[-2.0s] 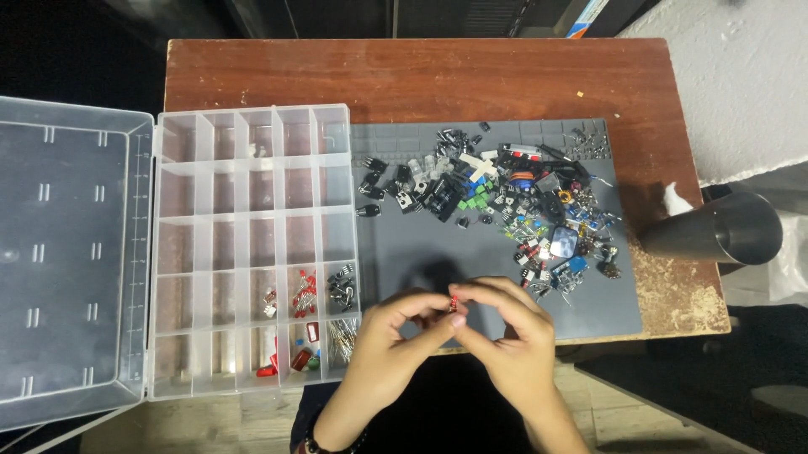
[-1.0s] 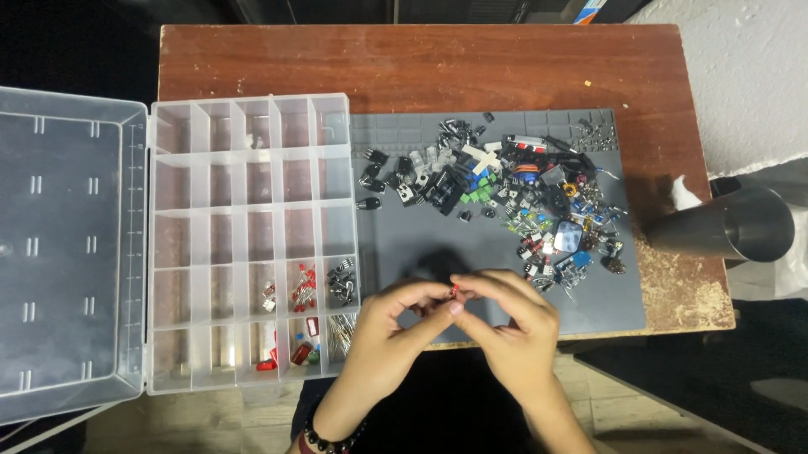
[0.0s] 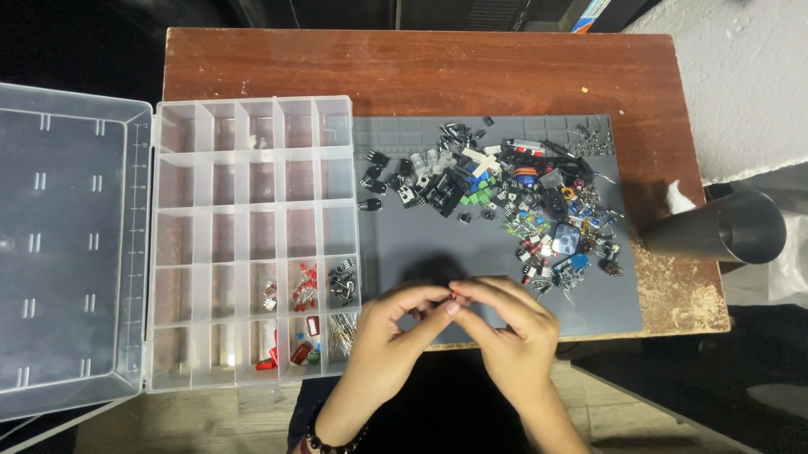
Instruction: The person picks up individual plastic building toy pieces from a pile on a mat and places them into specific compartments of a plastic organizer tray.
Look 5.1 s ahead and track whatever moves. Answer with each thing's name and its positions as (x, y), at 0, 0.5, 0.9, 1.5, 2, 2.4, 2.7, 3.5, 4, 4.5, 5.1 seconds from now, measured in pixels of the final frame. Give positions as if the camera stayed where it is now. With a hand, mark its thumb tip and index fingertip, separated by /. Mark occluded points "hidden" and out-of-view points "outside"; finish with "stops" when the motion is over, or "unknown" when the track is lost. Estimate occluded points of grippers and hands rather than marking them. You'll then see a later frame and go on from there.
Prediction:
small red and silver toggle switch: (453, 296) (450, 289) (444, 297) (452, 300) (452, 315) (445, 311) (444, 310) (442, 311) (459, 293) (452, 295) (451, 299)
left hand: (457, 308)/(463, 298) (457, 307)/(456, 296) (454, 307)/(454, 293) (444, 296)/(452, 293) (453, 307)/(444, 282) (449, 310)/(444, 281) (452, 320)/(445, 292) (449, 324)/(454, 278) (461, 307)/(464, 298) (458, 310)/(457, 294) (453, 309)/(456, 299)
right hand: (447, 305)/(454, 287) (445, 305)/(451, 280) (447, 304)/(451, 296) (452, 306)/(456, 298) (442, 329)/(457, 303) (439, 324)/(440, 301) (437, 323)/(449, 311) (447, 322)/(448, 312) (451, 300)/(466, 302) (451, 301)/(454, 281) (451, 302)/(454, 288)

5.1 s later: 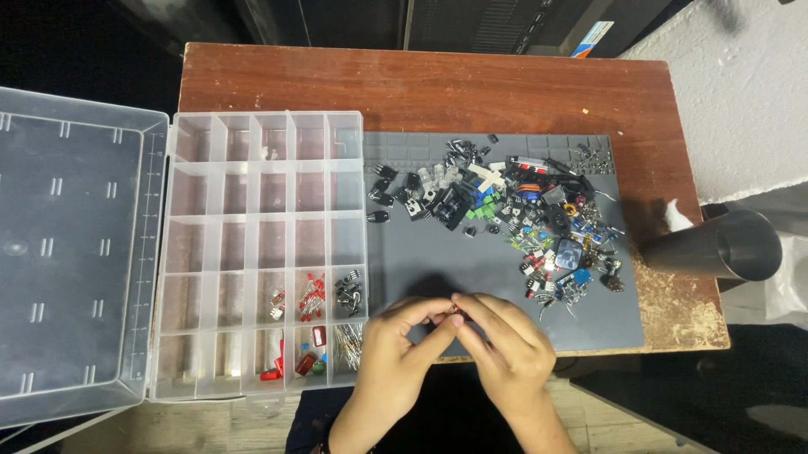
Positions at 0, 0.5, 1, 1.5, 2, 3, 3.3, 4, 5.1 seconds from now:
small red and silver toggle switch: (456, 310) (453, 312) (462, 320) (459, 318) (460, 325) (455, 313) (459, 320) (463, 325) (275, 278)
left hand: (458, 320)/(460, 310) (441, 310)/(465, 307) (452, 329)/(459, 310) (446, 321)/(455, 307) (452, 327)/(468, 319) (449, 319)/(461, 313) (461, 329)/(458, 317) (459, 325)/(466, 323) (277, 288)/(267, 272)
right hand: (456, 313)/(458, 299) (448, 316)/(460, 290) (454, 322)/(462, 305) (456, 326)/(462, 295) (453, 330)/(458, 305) (448, 327)/(451, 301) (450, 326)/(455, 312) (455, 328)/(459, 305) (513, 301)/(512, 289)

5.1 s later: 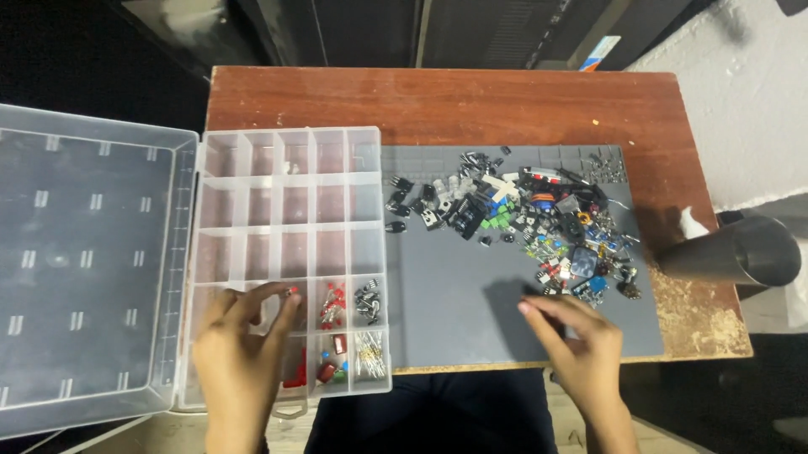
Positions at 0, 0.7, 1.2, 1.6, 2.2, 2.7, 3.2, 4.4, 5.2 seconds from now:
small red and silver toggle switch: hidden (539, 277) (522, 281) (476, 318) (471, 325) (471, 341) (463, 337) (474, 339) (473, 310)
left hand: (293, 302)/(283, 287) (300, 305)/(294, 292) (405, 315)/(404, 302) (484, 340)/(477, 310) (477, 336)/(487, 335) (468, 344)/(488, 343) (459, 344)/(474, 337) (479, 351)/(481, 341) (468, 314)/(485, 308)
right hand: (525, 314)/(523, 302) (539, 288)/(550, 271) (527, 289)/(526, 282) (482, 319)/(482, 310) (465, 366)/(475, 315) (461, 356)/(470, 326) (455, 349)/(461, 329) (472, 343)/(472, 326) (470, 317)/(476, 295)

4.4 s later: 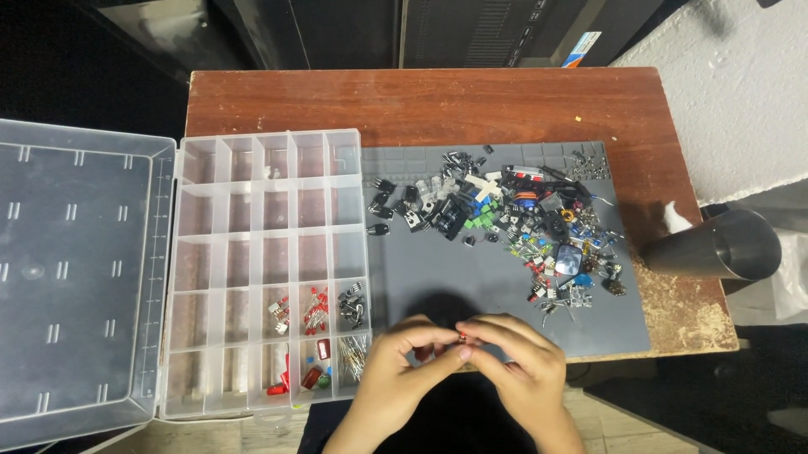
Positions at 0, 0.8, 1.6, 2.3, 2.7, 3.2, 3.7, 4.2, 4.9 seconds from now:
small red and silver toggle switch: (463, 340) (461, 311) (452, 295) (444, 297) (461, 301) (458, 303) (457, 301) (449, 301) (447, 302)
left hand: (469, 352)/(470, 342) (456, 315)/(474, 309) (447, 302)/(461, 287) (449, 303)/(446, 299) (454, 311)/(461, 296) (453, 313)/(454, 301) (457, 313)/(454, 296) (457, 310)/(440, 276) (450, 307)/(444, 276)
right hand: (462, 345)/(462, 327) (458, 318)/(464, 296) (448, 301)/(453, 280) (447, 303)/(455, 286) (455, 306)/(462, 284) (450, 310)/(460, 289) (456, 310)/(460, 286) (449, 308)/(453, 289) (453, 308)/(450, 289)

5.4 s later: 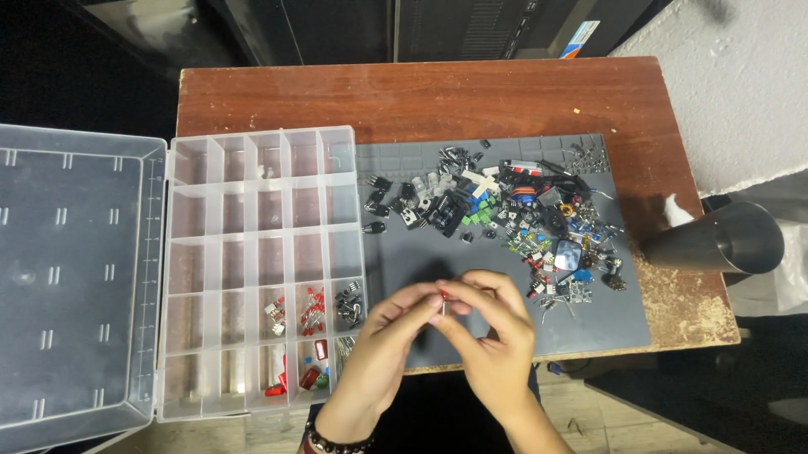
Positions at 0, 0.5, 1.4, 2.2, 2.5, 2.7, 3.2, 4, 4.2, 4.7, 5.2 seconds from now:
left hand: (441, 300)/(457, 296) (441, 311)/(452, 303) (447, 318)/(471, 314) (446, 311)/(465, 303) (450, 313)/(463, 303) (449, 311)/(464, 312) (458, 317)/(468, 298) (442, 299)/(461, 294) (434, 291)/(456, 298) (446, 307)/(448, 295) (439, 309)/(451, 296)
right hand: (432, 310)/(444, 284) (439, 315)/(451, 296) (443, 319)/(444, 301) (446, 312)/(447, 292) (446, 321)/(446, 291) (443, 324)/(442, 286) (452, 305)/(451, 283) (439, 298)/(448, 283) (435, 302)/(438, 276) (444, 305)/(443, 277) (439, 311)/(439, 288)

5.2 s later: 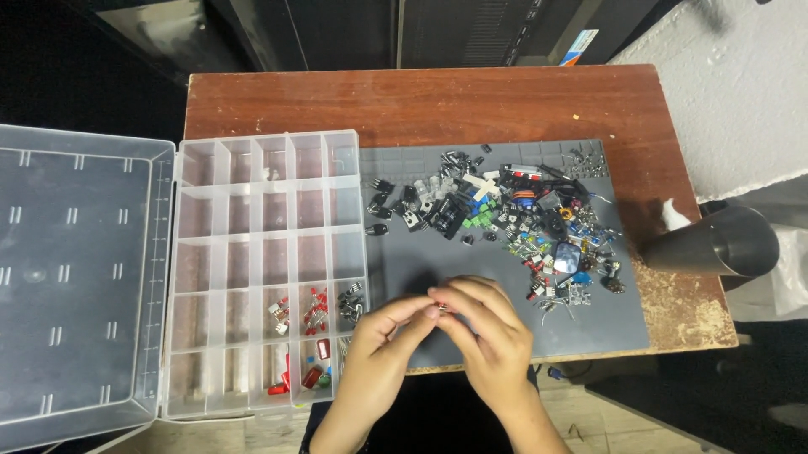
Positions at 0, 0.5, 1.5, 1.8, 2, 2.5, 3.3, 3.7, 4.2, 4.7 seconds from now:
small red and silver toggle switch: (441, 308) (404, 318) (263, 297) (263, 308) stops
tiny LED with wire legs: hidden hidden hidden hidden hidden hidden (515, 256) (535, 265) (447, 306) (445, 316)
left hand: (435, 311)/(448, 299) (419, 331)/(421, 308) (274, 323)/(257, 306) (315, 319)/(307, 301) (357, 321)/(357, 307) (427, 336)/(429, 327) (459, 357)/(455, 349) (460, 356)/(459, 347) (440, 327)/(444, 300) (432, 326)/(441, 314)
right hand: (435, 313)/(435, 291) (431, 324)/(441, 287) (545, 288)/(548, 269) (534, 277)/(547, 260) (528, 279)/(544, 255) (534, 276)/(534, 261) (517, 262)/(515, 254) (531, 263)/(530, 260) (454, 311)/(451, 307) (447, 321)/(455, 314)

